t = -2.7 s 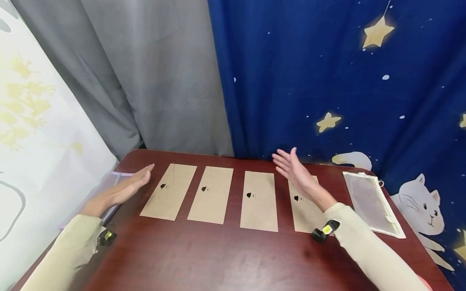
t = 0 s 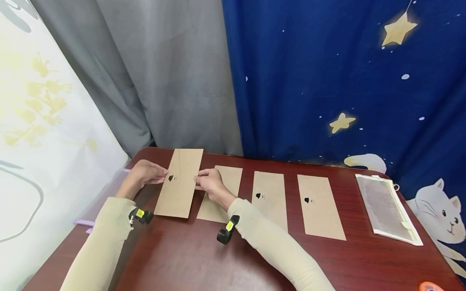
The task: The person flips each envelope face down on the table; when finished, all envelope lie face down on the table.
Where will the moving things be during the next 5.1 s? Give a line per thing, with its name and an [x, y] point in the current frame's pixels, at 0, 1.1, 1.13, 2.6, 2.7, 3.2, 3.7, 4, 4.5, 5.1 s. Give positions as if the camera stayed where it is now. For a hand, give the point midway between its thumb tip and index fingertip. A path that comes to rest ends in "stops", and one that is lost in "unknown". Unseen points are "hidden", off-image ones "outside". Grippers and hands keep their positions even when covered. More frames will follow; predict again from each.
brown paper envelope: [180, 182] [179, 178] [179, 178] [184, 165] [186, 164] [182, 165] [183, 164] [184, 166] [181, 179] [179, 186]
left hand: [162, 174] [163, 164] [163, 164] [171, 153] [170, 158] [172, 167] [166, 163] [165, 163] [163, 173] [161, 182]
right hand: [190, 176] [191, 177] [191, 176] [179, 161] [180, 161] [184, 164] [191, 156] [195, 159] [192, 177] [193, 184]

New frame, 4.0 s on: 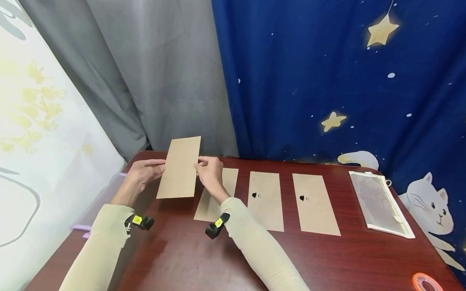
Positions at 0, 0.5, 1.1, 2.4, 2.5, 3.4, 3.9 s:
brown paper envelope: [180, 167] [178, 181] [176, 188] stops
left hand: [161, 166] [160, 176] [158, 184] [195, 183] stops
right hand: [191, 161] [189, 178] [190, 186] [228, 180] [233, 180] stops

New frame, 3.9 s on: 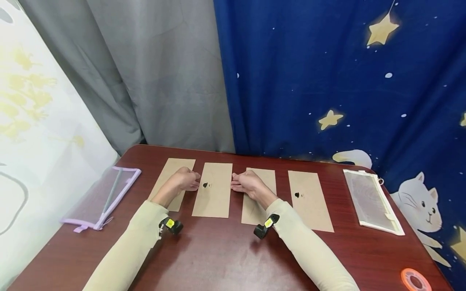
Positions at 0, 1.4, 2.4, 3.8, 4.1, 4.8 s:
brown paper envelope: [213, 189] [213, 170] [211, 170] [211, 162] [213, 162] [212, 184]
left hand: [193, 178] [193, 165] [194, 156] [195, 168] [192, 163] [194, 179]
right hand: [227, 178] [226, 166] [215, 166] [216, 162] [223, 160] [224, 181]

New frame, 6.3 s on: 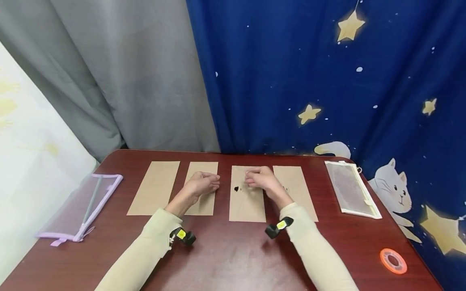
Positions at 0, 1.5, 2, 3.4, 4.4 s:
brown paper envelope: [248, 193] [246, 190] [246, 186] [251, 172] [243, 166]
left hand: [214, 179] [224, 178] [226, 180] [233, 163] [233, 176]
right hand: [243, 175] [260, 180] [259, 181] [234, 183] [246, 170]

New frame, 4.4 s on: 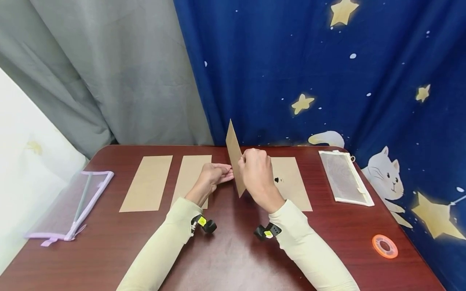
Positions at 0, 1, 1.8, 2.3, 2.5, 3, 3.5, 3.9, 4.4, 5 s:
brown paper envelope: [236, 158] [241, 160] [242, 176] [242, 180] stops
left hand: [227, 169] [219, 159] [223, 176] [223, 179] [223, 179] [221, 182] [231, 170] [256, 173] [266, 172] [266, 171]
right hand: [239, 162] [253, 159] [253, 177] [251, 180] [251, 180] [250, 180] [290, 171] [316, 175] [311, 174] [304, 174]

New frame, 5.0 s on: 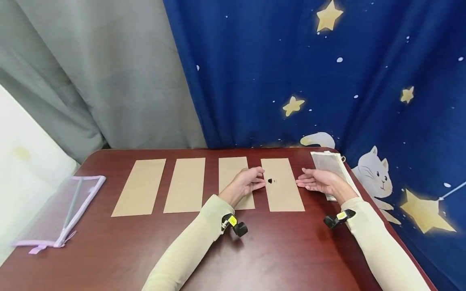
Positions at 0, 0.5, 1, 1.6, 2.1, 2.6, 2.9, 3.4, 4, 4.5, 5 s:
brown paper envelope: [282, 184] [282, 183] [282, 178] [287, 166] [284, 170] [280, 166] [278, 164] [275, 163] [282, 166] [282, 161] [281, 172]
left hand: [260, 172] [260, 171] [262, 171] [265, 160] [265, 160] [262, 157] [265, 157] [262, 155] [267, 173] [260, 164] [260, 170]
right hand: [297, 175] [294, 179] [293, 177] [296, 165] [290, 173] [275, 166] [268, 173] [279, 169] [287, 166] [295, 162] [294, 173]

